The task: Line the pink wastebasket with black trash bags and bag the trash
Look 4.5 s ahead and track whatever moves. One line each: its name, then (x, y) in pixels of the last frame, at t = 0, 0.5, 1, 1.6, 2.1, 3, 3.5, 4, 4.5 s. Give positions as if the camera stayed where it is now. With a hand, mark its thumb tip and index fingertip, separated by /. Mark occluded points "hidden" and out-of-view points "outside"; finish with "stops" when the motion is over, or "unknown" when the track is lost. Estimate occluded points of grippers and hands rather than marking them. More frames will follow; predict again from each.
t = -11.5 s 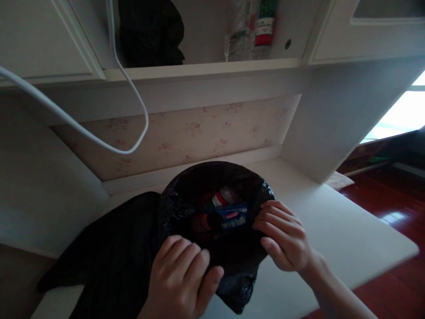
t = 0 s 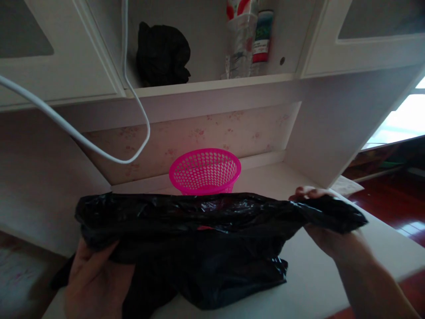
black trash bag filled with trash: (216, 248) (217, 272) (213, 264) (227, 270) (233, 259) (228, 269) (228, 265) (224, 256) (235, 269)
right hand: (315, 213)/(313, 197) (307, 249)/(282, 221) (281, 211)/(285, 221) (229, 219)/(222, 197) (249, 206)/(242, 215) (225, 254)/(223, 229) (253, 235)/(254, 247) (287, 223)/(287, 235) (235, 259)/(221, 220)

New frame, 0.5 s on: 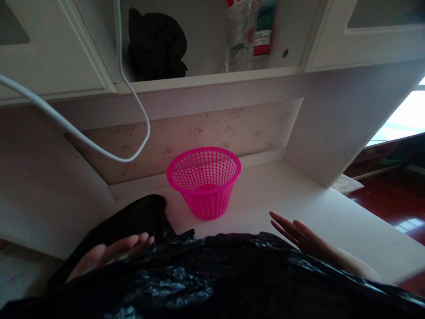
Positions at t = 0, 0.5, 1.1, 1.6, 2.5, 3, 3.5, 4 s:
black trash bag filled with trash: (216, 279) (212, 273) (226, 280) (233, 269) (228, 277) (228, 273) (223, 261) (236, 280)
right hand: (312, 255)/(284, 224) (284, 214)/(288, 224) (229, 222)/(222, 199) (250, 209)/(243, 219) (224, 259)/(223, 231) (254, 241)/(255, 252) (290, 226)/(289, 238) (236, 270)/(220, 227)

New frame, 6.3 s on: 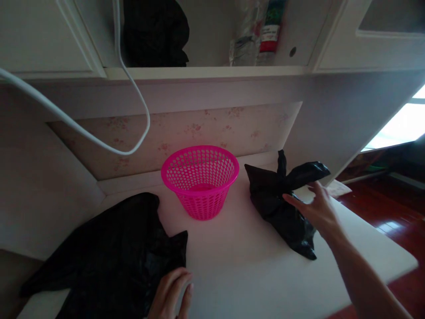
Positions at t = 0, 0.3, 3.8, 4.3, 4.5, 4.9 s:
black trash bag filled with trash: (282, 204) (301, 210) stops
empty black trash bag: (114, 259) (106, 269) (183, 168) (224, 157) (219, 188) (211, 203)
right hand: (285, 194)/(298, 183) (248, 228)/(250, 211) (218, 153)/(204, 147) (241, 165)/(231, 162) (230, 189)/(227, 188) (247, 154)/(248, 164)

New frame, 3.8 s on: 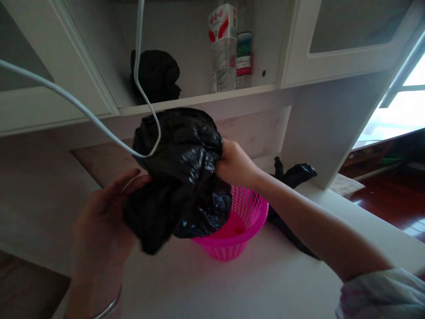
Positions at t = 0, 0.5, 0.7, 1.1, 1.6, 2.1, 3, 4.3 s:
empty black trash bag: (181, 177) (215, 167) (212, 194) (207, 207) (213, 202) (251, 199) (222, 218) (217, 231)
right hand: (209, 163)/(197, 159) (233, 171)/(224, 169) (226, 194)/(224, 193) (235, 161)/(239, 169) (243, 178)/(231, 165) unknown

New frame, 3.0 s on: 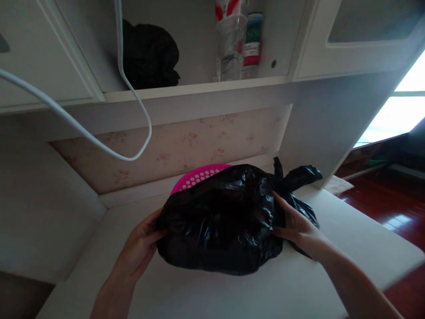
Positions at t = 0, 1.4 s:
empty black trash bag: (222, 222) (217, 234)
left hand: (172, 229)/(169, 208) (171, 204)/(169, 205)
right hand: (271, 227)/(269, 191) (228, 179)/(227, 182)

